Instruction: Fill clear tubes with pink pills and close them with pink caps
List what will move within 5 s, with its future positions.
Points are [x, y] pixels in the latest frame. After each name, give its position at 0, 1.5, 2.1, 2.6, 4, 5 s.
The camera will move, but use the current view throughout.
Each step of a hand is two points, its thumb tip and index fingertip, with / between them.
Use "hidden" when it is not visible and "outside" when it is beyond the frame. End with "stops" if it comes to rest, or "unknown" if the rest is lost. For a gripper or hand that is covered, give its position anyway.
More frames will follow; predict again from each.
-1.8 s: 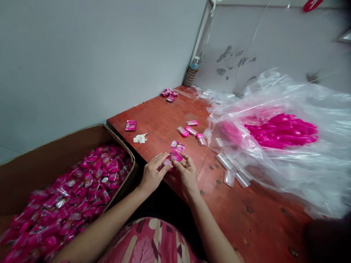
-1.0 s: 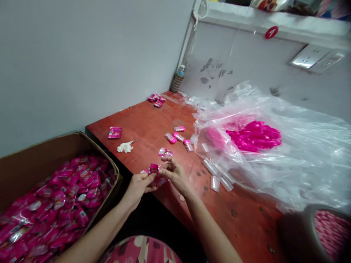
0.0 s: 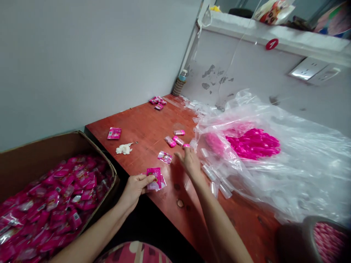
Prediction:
pink-capped pill tube: [187, 147] [165, 185] [163, 193] [139, 176] hidden hidden
pink-capped pill tube: [178, 140] [178, 140] [178, 140] [178, 140] [176, 140] [164, 184]
pink label sleeve: [154, 177] [164, 171] [163, 178] [138, 174] hidden hidden
pink label sleeve: hidden hidden [150, 178] [150, 178] [154, 175] [150, 169]
left hand: [155, 177]/[155, 182] [167, 179]/[165, 185] [166, 184]/[165, 192] [140, 185]/[145, 184] [155, 176]/[156, 179] [150, 166]/[151, 166]
right hand: [175, 155]/[179, 152] [165, 190]/[161, 195] [168, 191]/[163, 197] [164, 191]/[164, 190] [173, 144]/[172, 142] [167, 192]/[164, 202]

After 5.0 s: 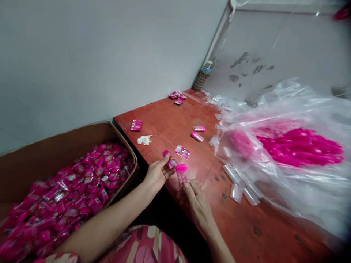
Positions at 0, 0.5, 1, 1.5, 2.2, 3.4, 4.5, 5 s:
pink-capped pill tube: [182, 176] [186, 175] [187, 177] [190, 172] hidden hidden hidden hidden
pink-capped pill tube: [197, 137] [197, 137] [197, 137] [197, 137] [197, 137] [197, 137] [197, 135] [186, 151]
pink label sleeve: [169, 160] [181, 155] [183, 159] [187, 165] hidden hidden hidden hidden
pink label sleeve: hidden hidden hidden [170, 167] [170, 169] [172, 166] [164, 160] [162, 154]
left hand: [169, 156]/[170, 157] [180, 160]/[181, 162] [187, 168]/[185, 170] [190, 175]/[189, 186] [168, 171]/[170, 165] [169, 164]/[173, 160] [164, 159]/[163, 162] [161, 151]/[161, 152]
right hand: [185, 184]/[181, 193] [185, 183]/[179, 190] [186, 183]/[178, 191] [188, 178]/[181, 185] [186, 177]/[183, 186] [176, 162]/[179, 157] [198, 138]/[197, 136] [187, 154]/[186, 158]

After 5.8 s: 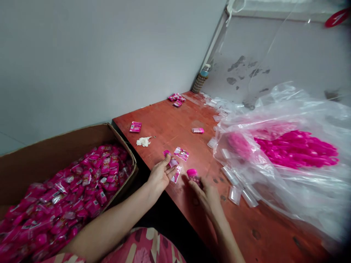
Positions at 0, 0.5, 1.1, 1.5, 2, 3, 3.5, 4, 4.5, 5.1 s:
pink-capped pill tube: [193, 177] [182, 175] [185, 174] [187, 168] [174, 166] hidden hidden hidden hidden hidden
pink-capped pill tube: [198, 130] [198, 130] [198, 130] [198, 130] [198, 130] [198, 130] [198, 130] [197, 128] [197, 130] [178, 170]
pink label sleeve: [171, 159] [174, 159] [181, 159] [184, 164] [171, 164] hidden hidden hidden hidden hidden
pink label sleeve: [175, 174] [175, 174] [175, 174] [175, 174] [175, 172] [176, 170] [181, 161] [167, 158] [157, 154] [172, 156]
left hand: [170, 156]/[170, 156] [174, 157]/[176, 161] [184, 167]/[184, 170] [187, 171]/[186, 179] [171, 171]/[172, 174] [177, 173]/[180, 172] [177, 166]/[177, 160] [170, 160]/[166, 166] [159, 150]/[159, 152] [173, 155]/[173, 157]
right hand: [191, 182]/[193, 183] [180, 177]/[180, 181] [181, 179]/[181, 183] [182, 178]/[181, 180] [181, 177]/[183, 175] [185, 172]/[184, 170] [184, 164]/[186, 161] [197, 124]/[201, 131] [198, 132]/[201, 137] [177, 178]/[174, 190]

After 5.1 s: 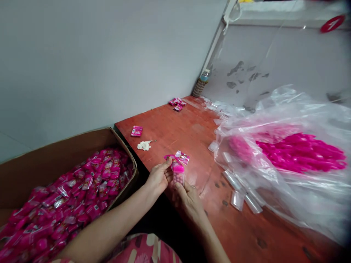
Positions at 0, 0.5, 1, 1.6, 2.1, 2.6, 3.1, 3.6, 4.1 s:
pink-capped pill tube: [178, 174] [185, 179] [184, 178] [176, 179] hidden hidden hidden hidden hidden
pink label sleeve: [172, 160] [182, 163] [182, 165] [174, 176] hidden hidden hidden hidden hidden
pink label sleeve: [183, 157] [183, 157] [183, 157] [183, 157] [179, 153] [180, 164] [174, 166] [160, 174] [160, 174]
pink label sleeve: [172, 178] [172, 178] [172, 178] [172, 178] [172, 178] [168, 174] [166, 176] stops
left hand: [173, 159]/[173, 161] [186, 172]/[185, 173] [186, 175]/[186, 180] [178, 189]/[180, 194] [132, 171]/[138, 171] [161, 176]/[158, 175] [153, 167]/[156, 163] [153, 176]/[156, 174] [153, 177]/[156, 172]
right hand: [177, 183]/[174, 194] [180, 187]/[178, 196] [181, 186]/[179, 194] [174, 189]/[179, 197] [182, 154]/[182, 150] [179, 161]/[181, 164] [171, 165]/[174, 167] [158, 183]/[161, 170] [164, 178]/[161, 169]

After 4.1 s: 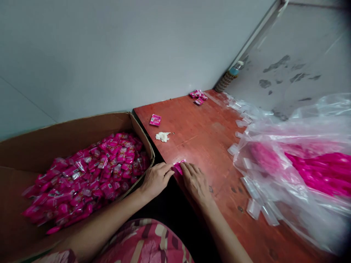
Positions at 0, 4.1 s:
right hand: [182, 173]/[179, 163] outside

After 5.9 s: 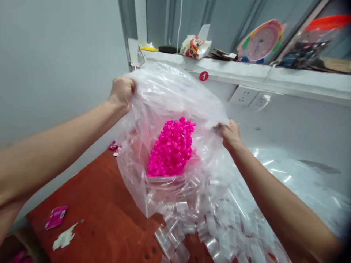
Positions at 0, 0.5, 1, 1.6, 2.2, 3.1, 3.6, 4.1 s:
plastic bag of pink caps: [172, 149] [154, 158] [156, 157] [159, 163] stops
left hand: [129, 86]/[134, 86] [125, 134]/[128, 132] [130, 118]/[133, 114] [148, 118]/[148, 121] [158, 131]/[152, 120] outside outside unknown

